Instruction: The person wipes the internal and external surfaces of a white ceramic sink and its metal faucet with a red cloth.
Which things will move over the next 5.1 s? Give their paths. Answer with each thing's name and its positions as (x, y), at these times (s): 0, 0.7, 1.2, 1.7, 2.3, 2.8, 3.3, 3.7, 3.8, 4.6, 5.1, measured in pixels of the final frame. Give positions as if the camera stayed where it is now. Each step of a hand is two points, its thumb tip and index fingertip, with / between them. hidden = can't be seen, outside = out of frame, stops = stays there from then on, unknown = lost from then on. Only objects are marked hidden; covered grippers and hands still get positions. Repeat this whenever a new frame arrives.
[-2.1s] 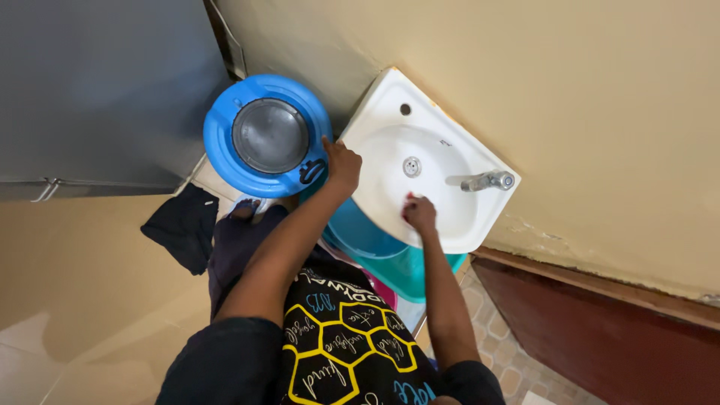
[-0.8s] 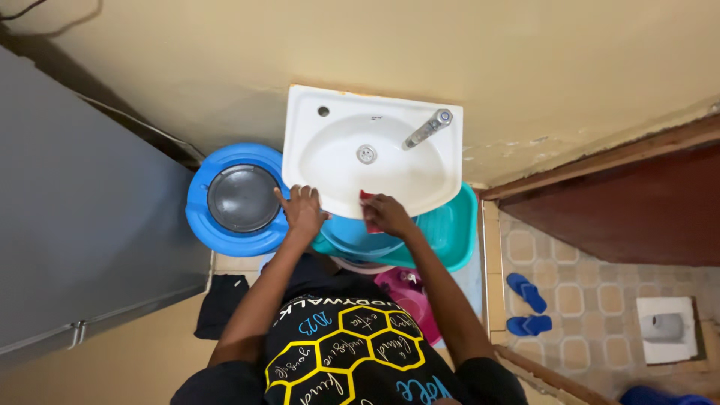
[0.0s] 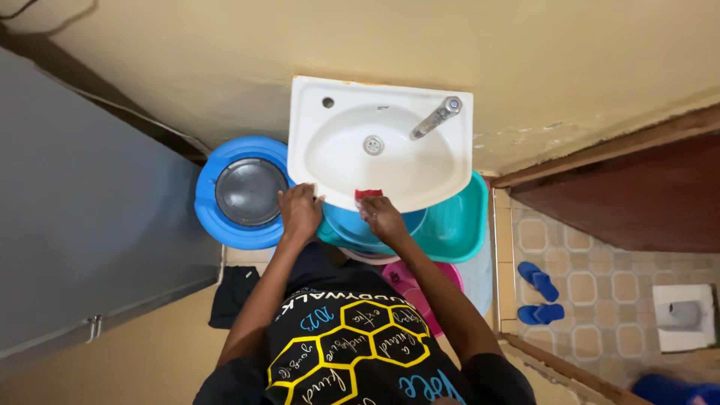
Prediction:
red cloth: (368, 197) (377, 194) (456, 171) (477, 119) (479, 107) (456, 111) (453, 103) (467, 106) (467, 108) (476, 125) (473, 117)
left hand: (321, 198)/(313, 186) (310, 198)/(303, 187) (316, 201)/(310, 191) (345, 197)/(336, 185) (398, 148)/(394, 135) (387, 146)/(385, 135) (395, 148)/(396, 135) (397, 146)/(396, 133) (396, 146)/(396, 133) (401, 149)/(400, 135) (400, 151)/(401, 136)
right hand: (365, 212)/(360, 201) (373, 210)/(367, 197) (445, 183)/(442, 173) (466, 115)/(465, 97) (466, 114)/(467, 97) (458, 126)/(452, 113) (450, 111)/(449, 105) (454, 129)/(454, 111) (454, 125)/(456, 110) (455, 137)/(460, 124) (454, 129)/(459, 116)

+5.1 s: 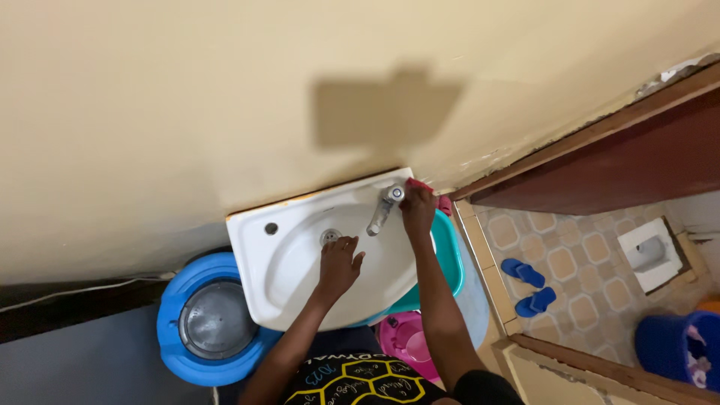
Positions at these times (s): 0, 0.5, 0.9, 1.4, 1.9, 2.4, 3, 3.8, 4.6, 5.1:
red cloth: (419, 187) (415, 189) (410, 189) (412, 193) (420, 197) (428, 216) (430, 212) (438, 218) (417, 198) (409, 208)
right hand: (405, 203)/(405, 190) (405, 209)/(403, 205) (399, 206)/(398, 192) (401, 210)/(400, 193) (409, 206)/(407, 193) (416, 234)/(414, 219) (417, 223)/(418, 214) (422, 232)/(424, 219) (402, 212)/(400, 209) (395, 213)/(396, 204)

